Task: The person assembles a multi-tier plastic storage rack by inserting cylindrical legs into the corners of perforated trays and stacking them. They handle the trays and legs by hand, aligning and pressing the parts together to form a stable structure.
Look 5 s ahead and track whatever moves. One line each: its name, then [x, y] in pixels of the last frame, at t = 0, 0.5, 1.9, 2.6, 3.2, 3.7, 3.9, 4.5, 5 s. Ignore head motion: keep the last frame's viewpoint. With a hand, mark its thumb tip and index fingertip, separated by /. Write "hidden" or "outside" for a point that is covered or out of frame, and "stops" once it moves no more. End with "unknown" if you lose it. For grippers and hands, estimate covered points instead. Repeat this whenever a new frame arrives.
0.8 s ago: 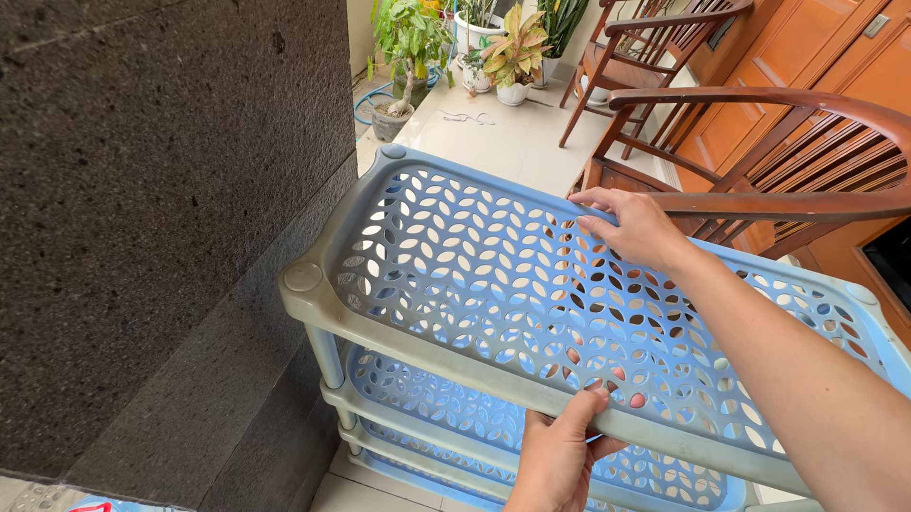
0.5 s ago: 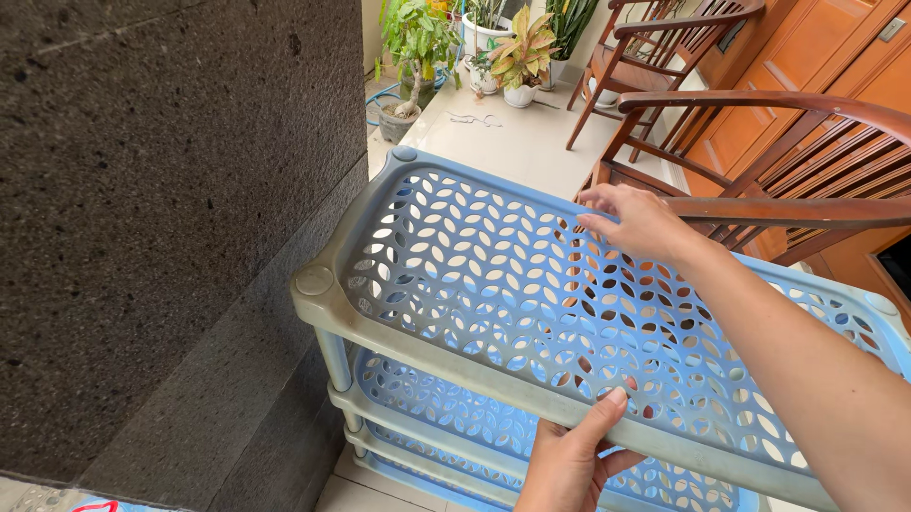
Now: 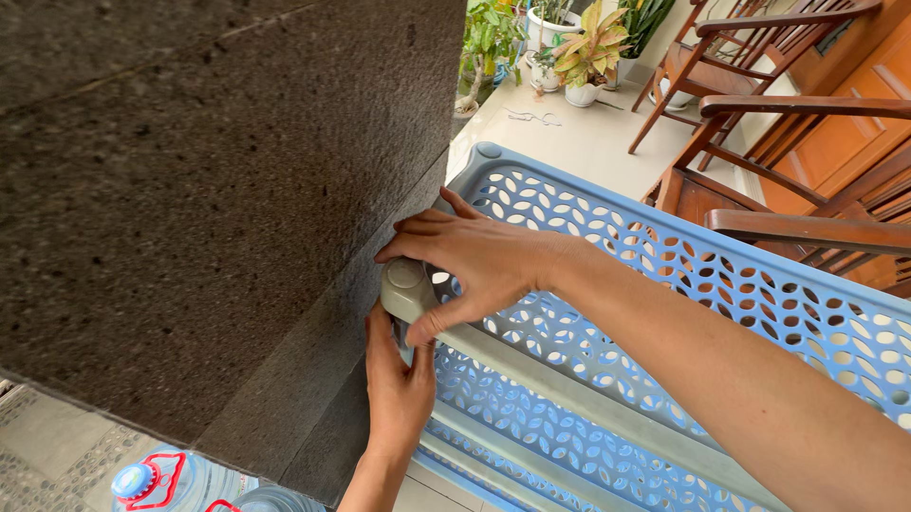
blue perforated plastic tray: [672, 327] [654, 328] [695, 336] [606, 296] [583, 295] [648, 302] [709, 303] [729, 319] [753, 328]
left hand: [426, 328]/[392, 287] [404, 320]/[406, 300] [481, 192]/[477, 163] outside outside/[908, 293] outside outside outside outside
right hand: [421, 333]/[392, 256] [407, 345]/[390, 281] [527, 176]/[527, 153] outside outside/[904, 322] outside outside outside outside

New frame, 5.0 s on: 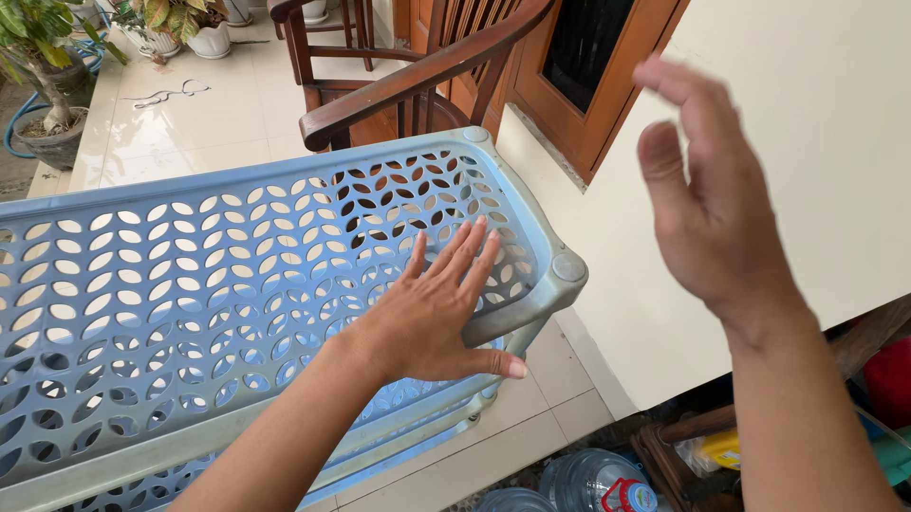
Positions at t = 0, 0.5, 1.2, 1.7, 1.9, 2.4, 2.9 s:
blue perforated plastic tray: [221, 293] [184, 296] [209, 304] [85, 316] [124, 313] [262, 288] [200, 313]
left hand: [523, 382]/[487, 233] [518, 360]/[460, 238] [324, 253]/[254, 194] outside outside outside outside
right hand: [663, 147]/[643, 94] [495, 210]/[495, 169] [411, 113]/[437, 93] outside outside outside [5, 190]/[32, 132]

